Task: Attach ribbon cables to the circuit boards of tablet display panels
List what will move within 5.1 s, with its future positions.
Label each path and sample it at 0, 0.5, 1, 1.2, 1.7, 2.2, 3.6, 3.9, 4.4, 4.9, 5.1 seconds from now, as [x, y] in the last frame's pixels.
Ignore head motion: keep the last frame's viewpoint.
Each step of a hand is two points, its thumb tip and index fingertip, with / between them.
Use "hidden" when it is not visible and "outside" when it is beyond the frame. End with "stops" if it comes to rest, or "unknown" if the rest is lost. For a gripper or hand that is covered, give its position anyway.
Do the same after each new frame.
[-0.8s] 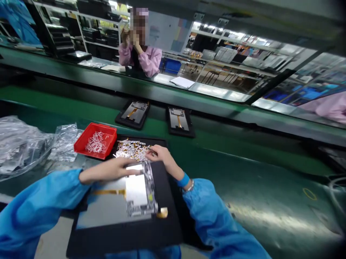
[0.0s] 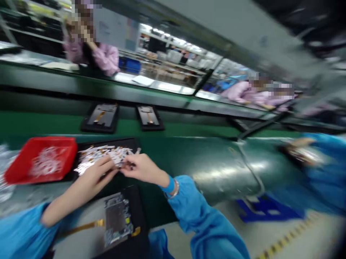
metal tweezers: [130, 165] [128, 168] [126, 185] [128, 186] [132, 180] [137, 173] [136, 172] [157, 179] [155, 240] [139, 257] [134, 256]
white ribbon cable with orange tab: [119, 167] [113, 176] [116, 189] [111, 192] [113, 193] [122, 188] [121, 191] stops
right hand: [121, 173]/[123, 171] [119, 182]/[118, 177] [118, 188]/[116, 188] [120, 188]/[117, 189] [121, 191]/[117, 193] [130, 176]/[129, 184] [126, 180]/[132, 175] [150, 183]/[152, 196] [139, 236]/[141, 232] [135, 240]/[130, 239] [134, 240]/[131, 240]

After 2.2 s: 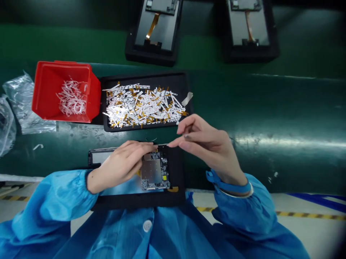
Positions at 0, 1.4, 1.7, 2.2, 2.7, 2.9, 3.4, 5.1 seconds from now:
tablet display panel on black tray: [155, 29] [155, 29] hidden hidden hidden hidden hidden outside
metal tweezers: [187, 136] [182, 132] [224, 151] [195, 207] [174, 211] [169, 210] [167, 204] [253, 47]
left hand: [142, 156]/[155, 149] [147, 164]/[159, 158] [148, 167]/[160, 161] [165, 183]/[161, 180] [153, 173]/[151, 173] [153, 173]/[151, 173] [155, 178]/[154, 176] unknown
right hand: [176, 139]/[171, 149] [165, 140]/[174, 134] [208, 154]/[206, 170] [175, 194]/[178, 193] [170, 194]/[165, 194] [169, 196]/[166, 195] [168, 194]/[163, 195] [258, 28]/[260, 29]

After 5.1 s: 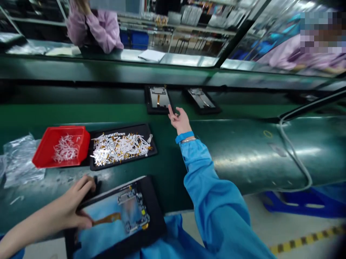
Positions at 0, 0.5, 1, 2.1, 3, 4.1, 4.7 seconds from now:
tablet display panel on black tray: hidden hidden [151, 100] [158, 117] stops
tablet display panel on black tray: [159, 99] [161, 96] [178, 86] [115, 218] [118, 217] stops
metal tweezers: [176, 114] hidden hidden [126, 152] [133, 162] [132, 167] [138, 176]
white ribbon cable with orange tab: hidden hidden hidden hidden [120, 163] [118, 176] [129, 177]
right hand: [175, 107]/[175, 108] [173, 100]/[169, 102] [193, 94]/[197, 106] [123, 157]/[122, 156] [119, 170]/[120, 167] [122, 179]/[118, 170] [138, 175]/[132, 178]

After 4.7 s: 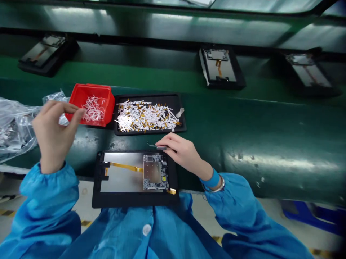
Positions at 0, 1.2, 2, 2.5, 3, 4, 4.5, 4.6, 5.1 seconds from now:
metal tweezers: [162, 147] [170, 153] [177, 137] [177, 136] [177, 137] [198, 147] [189, 197] [187, 199] [176, 204]
white ribbon cable with orange tab: [152, 146] [153, 151] [162, 152] [161, 150] [160, 151] stops
left hand: [86, 110]/[82, 114] [143, 156]/[152, 152] [150, 158]/[161, 153] [150, 158]/[161, 153] [150, 165]/[162, 159] [150, 167]/[160, 161] [154, 159]/[159, 156] [156, 160]/[160, 158] [163, 186]/[164, 179]
right hand: [163, 146]/[156, 148] [159, 155]/[157, 154] [168, 139]/[172, 139] [165, 141]/[173, 138] [166, 140]/[175, 138] [186, 146]/[193, 149] [173, 193]/[177, 193] [172, 193]/[175, 195] [169, 199]/[166, 195]

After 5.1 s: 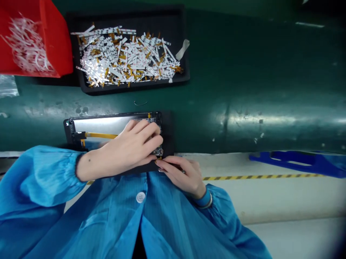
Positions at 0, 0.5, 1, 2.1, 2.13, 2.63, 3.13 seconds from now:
metal tweezers: [169, 170] [167, 169] [163, 167] [172, 150] [171, 150] [167, 148] [196, 130]
left hand: [154, 154]/[155, 146] [141, 140]/[143, 139] [138, 143]/[141, 141] [143, 153]/[154, 152] [142, 153]/[154, 153] [143, 157]/[151, 158] [93, 127]/[78, 99]
right hand: [161, 165]/[157, 162] [161, 163]/[155, 162] [159, 161]/[155, 162] [156, 153]/[164, 157] [156, 153]/[164, 157] [153, 155]/[163, 156] [182, 132]/[185, 140]

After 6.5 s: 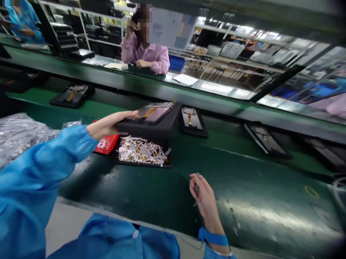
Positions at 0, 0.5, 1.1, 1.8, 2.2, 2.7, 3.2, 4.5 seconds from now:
tablet display panel on black tray: [137, 146] [122, 205] [122, 210] stops
metal tweezers: [196, 189] [154, 155] [156, 161] [152, 168] [152, 172] [159, 173] [153, 188] [165, 178]
white ribbon cable with orange tab: hidden hidden [147, 160] [141, 167] [144, 170] [149, 169] [144, 184] [149, 183]
right hand: [194, 176]/[189, 177] [148, 157]/[148, 158] [150, 162]/[151, 162] [142, 169]/[145, 168] [141, 173]/[140, 171] [152, 171]/[148, 171] [153, 186]/[145, 184] [164, 168]/[164, 176]

